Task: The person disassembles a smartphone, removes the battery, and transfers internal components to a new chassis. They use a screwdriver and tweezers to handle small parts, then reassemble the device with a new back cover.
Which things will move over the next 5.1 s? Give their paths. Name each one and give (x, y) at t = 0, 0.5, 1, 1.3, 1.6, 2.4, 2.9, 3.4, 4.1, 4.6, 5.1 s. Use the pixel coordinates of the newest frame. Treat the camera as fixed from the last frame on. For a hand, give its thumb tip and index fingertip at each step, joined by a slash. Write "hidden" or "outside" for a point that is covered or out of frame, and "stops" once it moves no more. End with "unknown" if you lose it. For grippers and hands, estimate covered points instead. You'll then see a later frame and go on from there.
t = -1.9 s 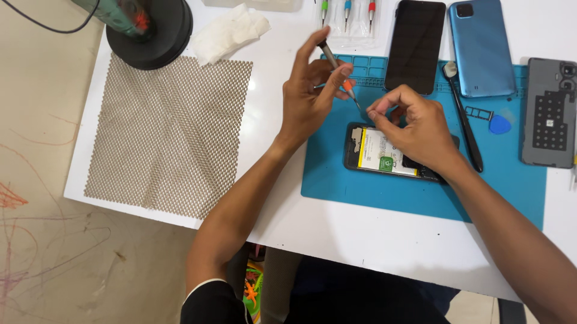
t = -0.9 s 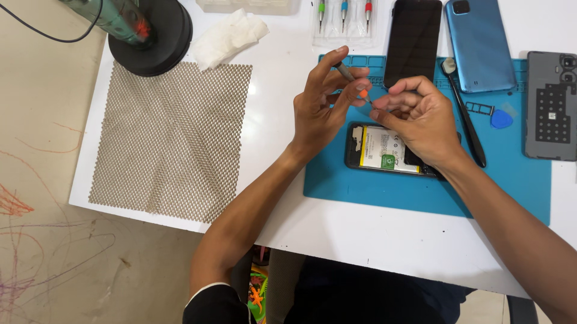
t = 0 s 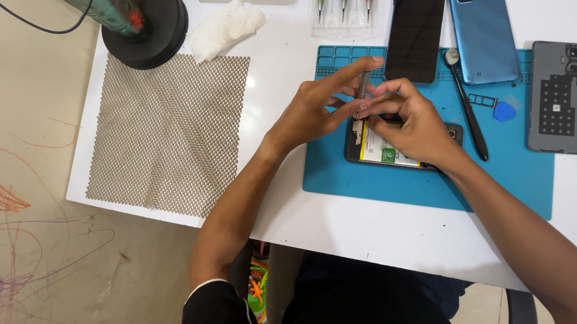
gray precision screwdriver with orange collar: (363, 86) (365, 94) (367, 94) (367, 93) (359, 81) (354, 81) (358, 83) (356, 79) (360, 79) (311, 61) (302, 51)
opened black smartphone with exposed battery: (402, 145) (402, 145) (402, 145) (403, 143) (401, 132) (398, 126) stops
left hand: (367, 108)/(375, 59) (366, 113)/(380, 75) (363, 121)/(380, 79) (364, 115)/(384, 75) (360, 98)/(376, 55) (346, 90)/(362, 59) (356, 94)/(376, 57) (359, 96)/(367, 55) (361, 96)/(370, 51) (316, 76)/(306, 24) (311, 65)/(284, 11)
right hand: (372, 123)/(375, 96) (370, 121)/(376, 97) (371, 134)/(378, 91) (379, 175)/(376, 113) (375, 163)/(377, 105) (375, 159)/(375, 100) (373, 159)/(374, 100) (374, 159)/(375, 101) (369, 111)/(368, 87) (330, 96)/(330, 90) (348, 91)/(355, 83)

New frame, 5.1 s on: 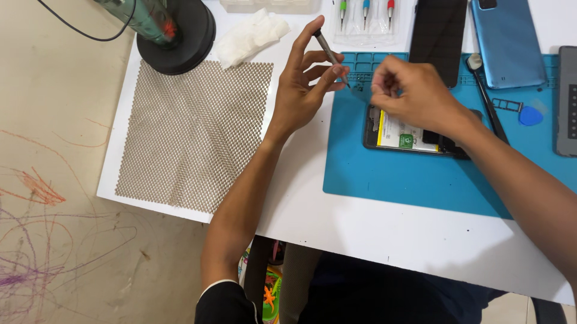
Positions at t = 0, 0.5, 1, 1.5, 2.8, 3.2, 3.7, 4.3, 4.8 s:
gray precision screwdriver with orange collar: (332, 59) (363, 72) (365, 73) (369, 75) (374, 93) (378, 98) stops
left hand: (340, 72)/(317, 21) (367, 85)/(348, 33) (371, 88)/(349, 37) (374, 92)/(360, 43) (373, 111)/(385, 66) (376, 117)/(391, 74) (380, 107)/(391, 74) (385, 111)/(393, 79) (381, 108)/(390, 76)
right hand: (374, 98)/(380, 90) (387, 114)/(389, 84) (389, 113)/(392, 79) (390, 111)/(394, 81) (386, 124)/(384, 99) (387, 122)/(383, 95) (381, 125)/(387, 73) (370, 128)/(382, 70) (377, 122)/(378, 75)

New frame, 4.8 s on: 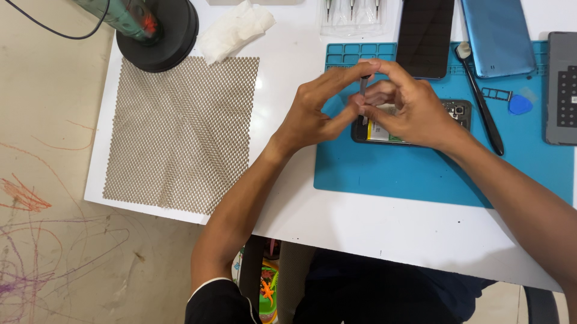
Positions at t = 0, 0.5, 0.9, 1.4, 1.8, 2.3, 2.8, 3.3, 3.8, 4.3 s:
gray precision screwdriver with orange collar: (363, 90) (354, 76) (326, 55) (324, 56) (326, 57) (327, 57) (320, 57) (314, 52) (319, 58) (333, 66)
left hand: (365, 99)/(371, 66) (363, 97)/(362, 49) (336, 65)/(312, 24) (336, 67)/(311, 25) (337, 68)/(314, 25) (337, 68)/(312, 25) (332, 66)/(302, 21) (328, 60)/(293, 17) (331, 66)/(292, 20) (345, 81)/(314, 30)
right hand: (362, 113)/(361, 65) (371, 109)/(371, 63) (374, 100)/(374, 64) (367, 103)/(367, 76) (362, 104)/(363, 83) (358, 100)/(357, 86) (346, 95)/(344, 83) (352, 86)/(356, 86) (354, 104)/(359, 90) (362, 105)/(366, 80)

